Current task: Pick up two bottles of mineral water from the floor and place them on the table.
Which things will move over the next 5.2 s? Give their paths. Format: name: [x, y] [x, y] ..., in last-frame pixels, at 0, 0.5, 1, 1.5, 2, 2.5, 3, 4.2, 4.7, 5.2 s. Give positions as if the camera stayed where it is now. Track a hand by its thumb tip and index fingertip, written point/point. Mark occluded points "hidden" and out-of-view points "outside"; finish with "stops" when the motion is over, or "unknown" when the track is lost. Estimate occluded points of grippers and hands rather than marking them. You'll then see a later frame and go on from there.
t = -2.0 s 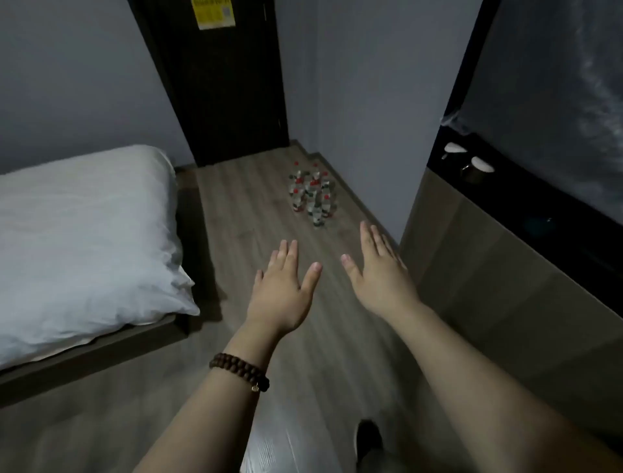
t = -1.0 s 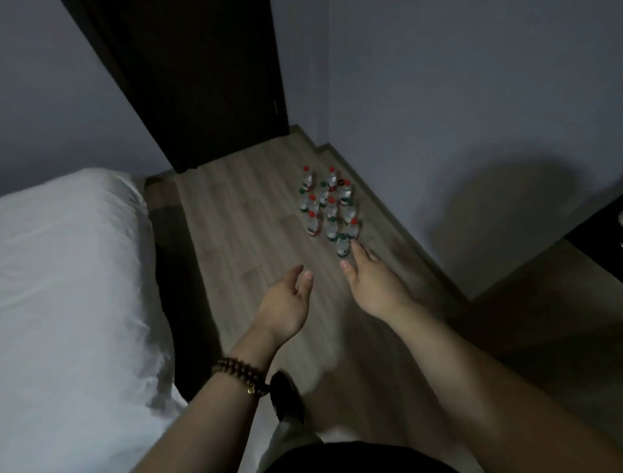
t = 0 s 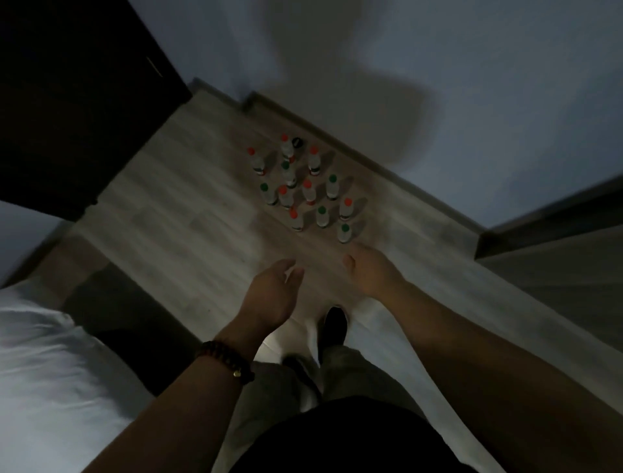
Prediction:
red-capped water bottle: [296, 219] [296, 219] [296, 219] [296, 219] [296, 220] [297, 224] [286, 220] outside outside outside
green-capped water bottle: [345, 233] [345, 233] [345, 233] [341, 229] [340, 227] [331, 226] [323, 222] outside outside hidden
left hand: [300, 266]/[293, 258] [312, 249]/[310, 248] [312, 234]/[311, 234] [296, 232]/[287, 235] [300, 226]/[296, 225] [302, 221]/[297, 217] [287, 208]/[283, 199] outside unknown
right hand: [348, 256]/[352, 261] [340, 251]/[351, 249] [335, 236]/[349, 234] [334, 223]/[343, 217] [334, 222]/[339, 216] [329, 220]/[330, 216] [311, 200]/[323, 205] outside unknown

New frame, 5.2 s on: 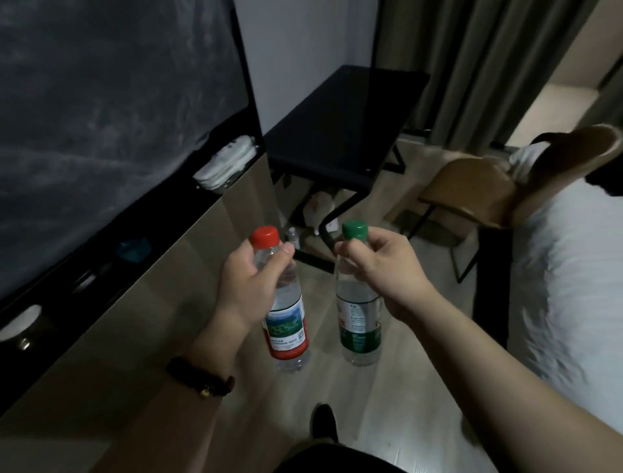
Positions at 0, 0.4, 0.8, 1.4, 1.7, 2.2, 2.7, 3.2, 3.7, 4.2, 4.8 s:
red-capped water bottle: [281, 302] [324, 216] [347, 180] [341, 152] [334, 142] [301, 139] [259, 152] [249, 154] [278, 156] [324, 150] [328, 153]
green-capped water bottle: [358, 296] [384, 193] [413, 127] [390, 79] [370, 73] [332, 70] [300, 71] [283, 75] [308, 74] [345, 72] [354, 74]
left hand: [287, 245]/[287, 252] [342, 143]/[341, 156] [371, 102]/[368, 118] [359, 70]/[353, 87] [342, 64]/[337, 81] [310, 71]/[307, 79] [277, 87]/[269, 93] [266, 92]/[263, 95] [293, 87]/[288, 91] [340, 76]/[333, 82] [350, 78]/[344, 80]
right hand: [341, 245]/[341, 251] [381, 158]/[376, 159] [402, 103]/[399, 117] [377, 77]/[375, 78] [359, 73]/[357, 72] [322, 75]/[323, 75] [288, 84]/[288, 84] [269, 90]/[273, 85] [300, 86]/[297, 85] [340, 81]/[336, 78] [349, 82]/[343, 81]

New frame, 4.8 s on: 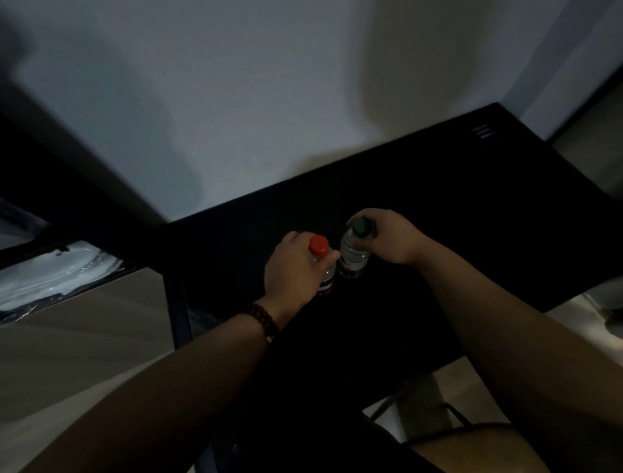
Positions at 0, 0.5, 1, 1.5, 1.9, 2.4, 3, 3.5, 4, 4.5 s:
red-capped water bottle: [322, 267] [316, 270] [339, 236] [339, 236] hidden hidden hidden hidden hidden hidden
green-capped water bottle: [355, 249] [356, 249] [345, 266] hidden hidden hidden hidden hidden hidden hidden
left hand: [337, 251]/[326, 245] [338, 266]/[313, 231] [177, 372]/[152, 345] outside outside outside unknown
right hand: [351, 242]/[349, 226] [337, 235]/[332, 207] [211, 303]/[205, 273] outside outside outside outside outside outside outside

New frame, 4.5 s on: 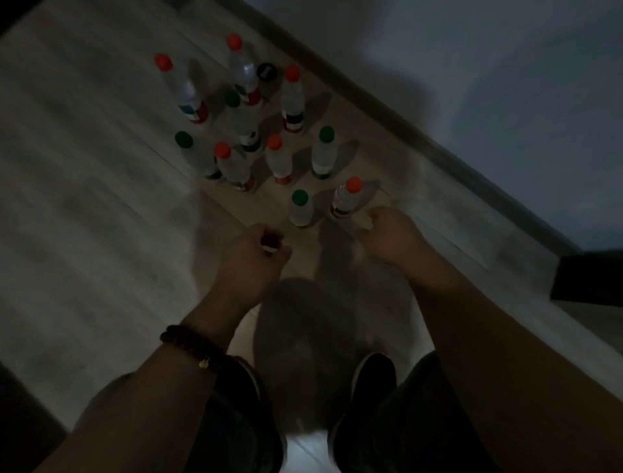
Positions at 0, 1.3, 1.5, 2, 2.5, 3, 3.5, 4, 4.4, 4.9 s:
red-capped water bottle: [346, 198] [357, 192] [356, 195] [364, 204] [356, 204] hidden hidden hidden hidden hidden
left hand: [289, 244]/[282, 236] [312, 208]/[302, 190] [310, 207]/[306, 199] [314, 168]/[313, 180] [309, 152]/[312, 154] unknown
right hand: [355, 229]/[363, 234] [352, 165]/[360, 180] [353, 166]/[358, 177] [354, 168]/[355, 178] [343, 165]/[344, 170] unknown

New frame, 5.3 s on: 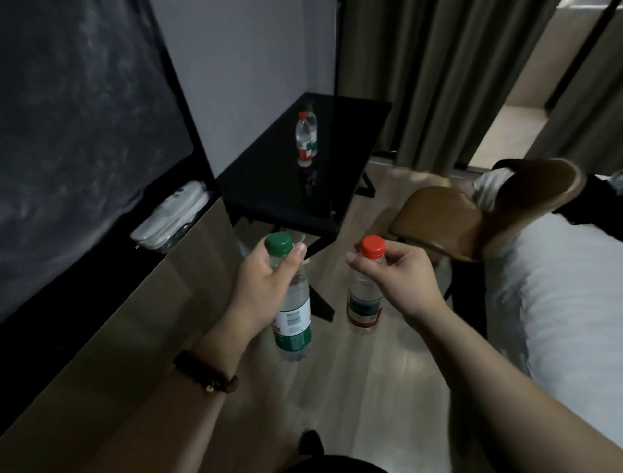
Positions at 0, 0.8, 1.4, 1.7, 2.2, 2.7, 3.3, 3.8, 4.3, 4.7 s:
green-capped water bottle: [289, 298] [340, 167] [332, 141] [329, 124] [329, 118] [317, 130] [313, 138] stops
red-capped water bottle: [367, 286] [405, 108] [380, 89] [368, 78] [349, 77] [340, 78] stops
left hand: [301, 244]/[299, 250] [362, 112]/[356, 120] [349, 94]/[345, 95] [346, 79]/[342, 82] [342, 76]/[337, 78] [329, 92]/[323, 93] [324, 101]/[317, 101] [325, 102]/[318, 101] [310, 81]/[302, 80] [308, 91]/[296, 90]
right hand: [349, 256]/[352, 252] [386, 118]/[387, 116] [365, 93]/[370, 101] [355, 82]/[359, 89] [337, 82]/[340, 86] [329, 92]/[326, 91] [327, 97]/[326, 96] [328, 94]/[323, 91] [321, 76]/[310, 70] [311, 81]/[298, 77]

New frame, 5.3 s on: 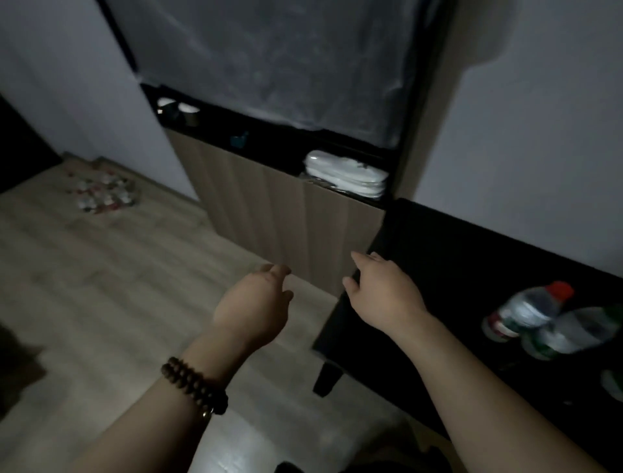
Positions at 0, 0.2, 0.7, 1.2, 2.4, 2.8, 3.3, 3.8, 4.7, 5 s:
left hand: [290, 286]/[288, 263] [202, 281]/[203, 263] [69, 228]/[71, 221] outside outside outside outside [22, 181]/[26, 182] [60, 193]/[65, 190] [66, 196]/[71, 193]
right hand: [347, 275]/[355, 257] [256, 269]/[265, 254] [120, 216]/[132, 212] [25, 167]/[39, 168] outside outside outside [43, 187]/[57, 187] [78, 195]/[88, 196] [77, 194]/[84, 195]

